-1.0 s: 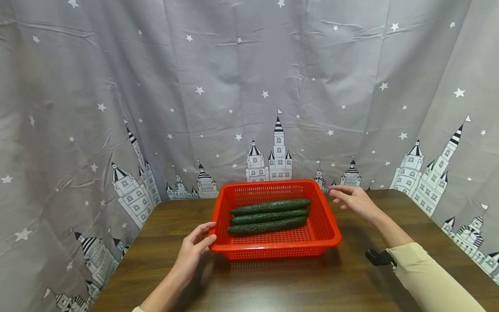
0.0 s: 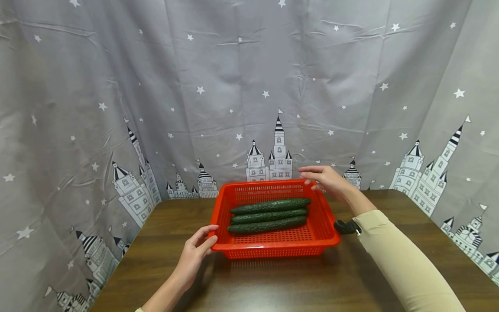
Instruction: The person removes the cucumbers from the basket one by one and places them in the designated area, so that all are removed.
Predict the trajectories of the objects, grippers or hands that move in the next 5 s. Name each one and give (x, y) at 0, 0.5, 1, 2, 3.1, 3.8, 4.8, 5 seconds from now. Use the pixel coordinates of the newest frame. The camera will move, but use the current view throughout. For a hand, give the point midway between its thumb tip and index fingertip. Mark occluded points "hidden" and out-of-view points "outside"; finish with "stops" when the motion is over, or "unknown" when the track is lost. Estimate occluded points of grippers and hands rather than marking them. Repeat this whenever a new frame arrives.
right hand: (290, 172) (276, 175) (265, 181) (263, 199) (268, 206) stops

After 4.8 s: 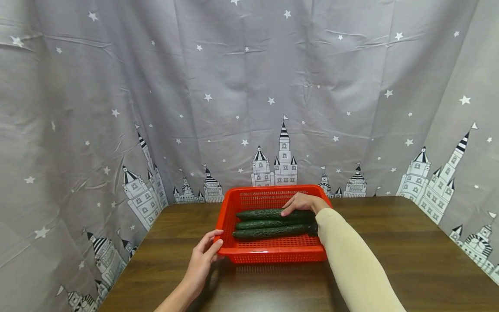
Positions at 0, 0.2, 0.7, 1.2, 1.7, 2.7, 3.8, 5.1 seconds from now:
long straight dark green cucumber: (275, 213) (275, 213) (276, 213) (278, 211) (277, 205) (298, 185) (335, 179) hidden
right hand: (272, 211) (272, 211) (272, 211) (272, 209) (272, 204) (291, 184) (327, 178) unknown

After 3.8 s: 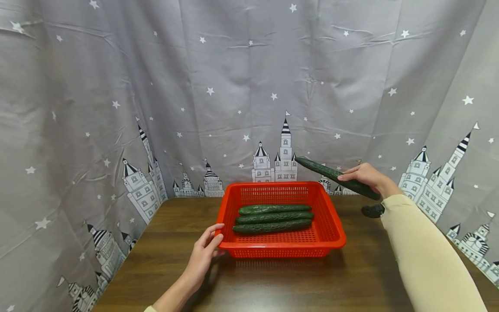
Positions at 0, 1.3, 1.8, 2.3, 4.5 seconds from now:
long straight dark green cucumber: (337, 176) hidden hidden (411, 218) (416, 226)

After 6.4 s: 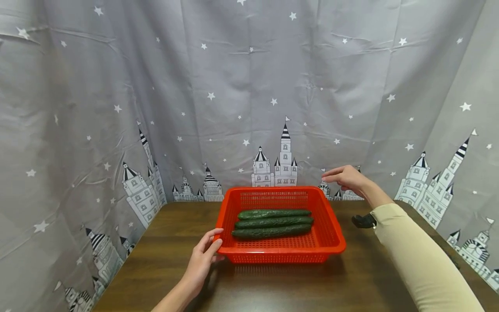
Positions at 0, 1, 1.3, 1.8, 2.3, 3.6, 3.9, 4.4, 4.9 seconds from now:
right hand: (312, 178) (284, 186) (280, 191) (276, 199) (274, 205) (277, 213) (276, 216) stops

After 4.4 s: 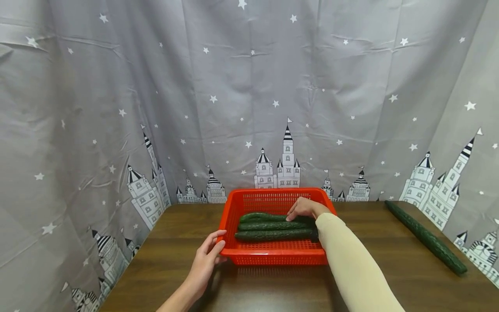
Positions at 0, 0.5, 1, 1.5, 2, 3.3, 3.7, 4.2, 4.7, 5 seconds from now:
curved green cucumber with a thick end: (277, 218) (277, 218) (276, 218) (276, 218) (276, 218) (278, 212) (279, 206) (282, 200) (292, 191) (302, 188)
right hand: (278, 218) (277, 218) (276, 217) (275, 218) (276, 217) (275, 210) (276, 205) (279, 198) (290, 191) (299, 188)

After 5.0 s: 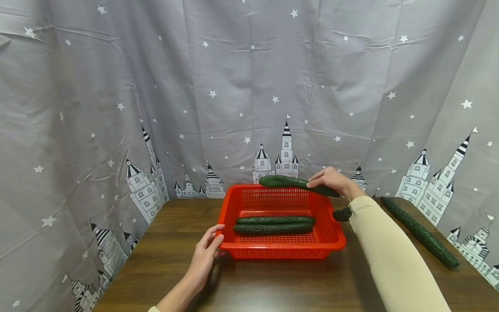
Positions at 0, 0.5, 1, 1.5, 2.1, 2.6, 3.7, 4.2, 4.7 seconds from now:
curved green cucumber with a thick end: (300, 184) (322, 179) (342, 182) (363, 189) (377, 200) (386, 210) (392, 221) (393, 221) hidden
right hand: (297, 184) (318, 180) (337, 182) (354, 189) (367, 201) (380, 214) (391, 224) (390, 226) unknown

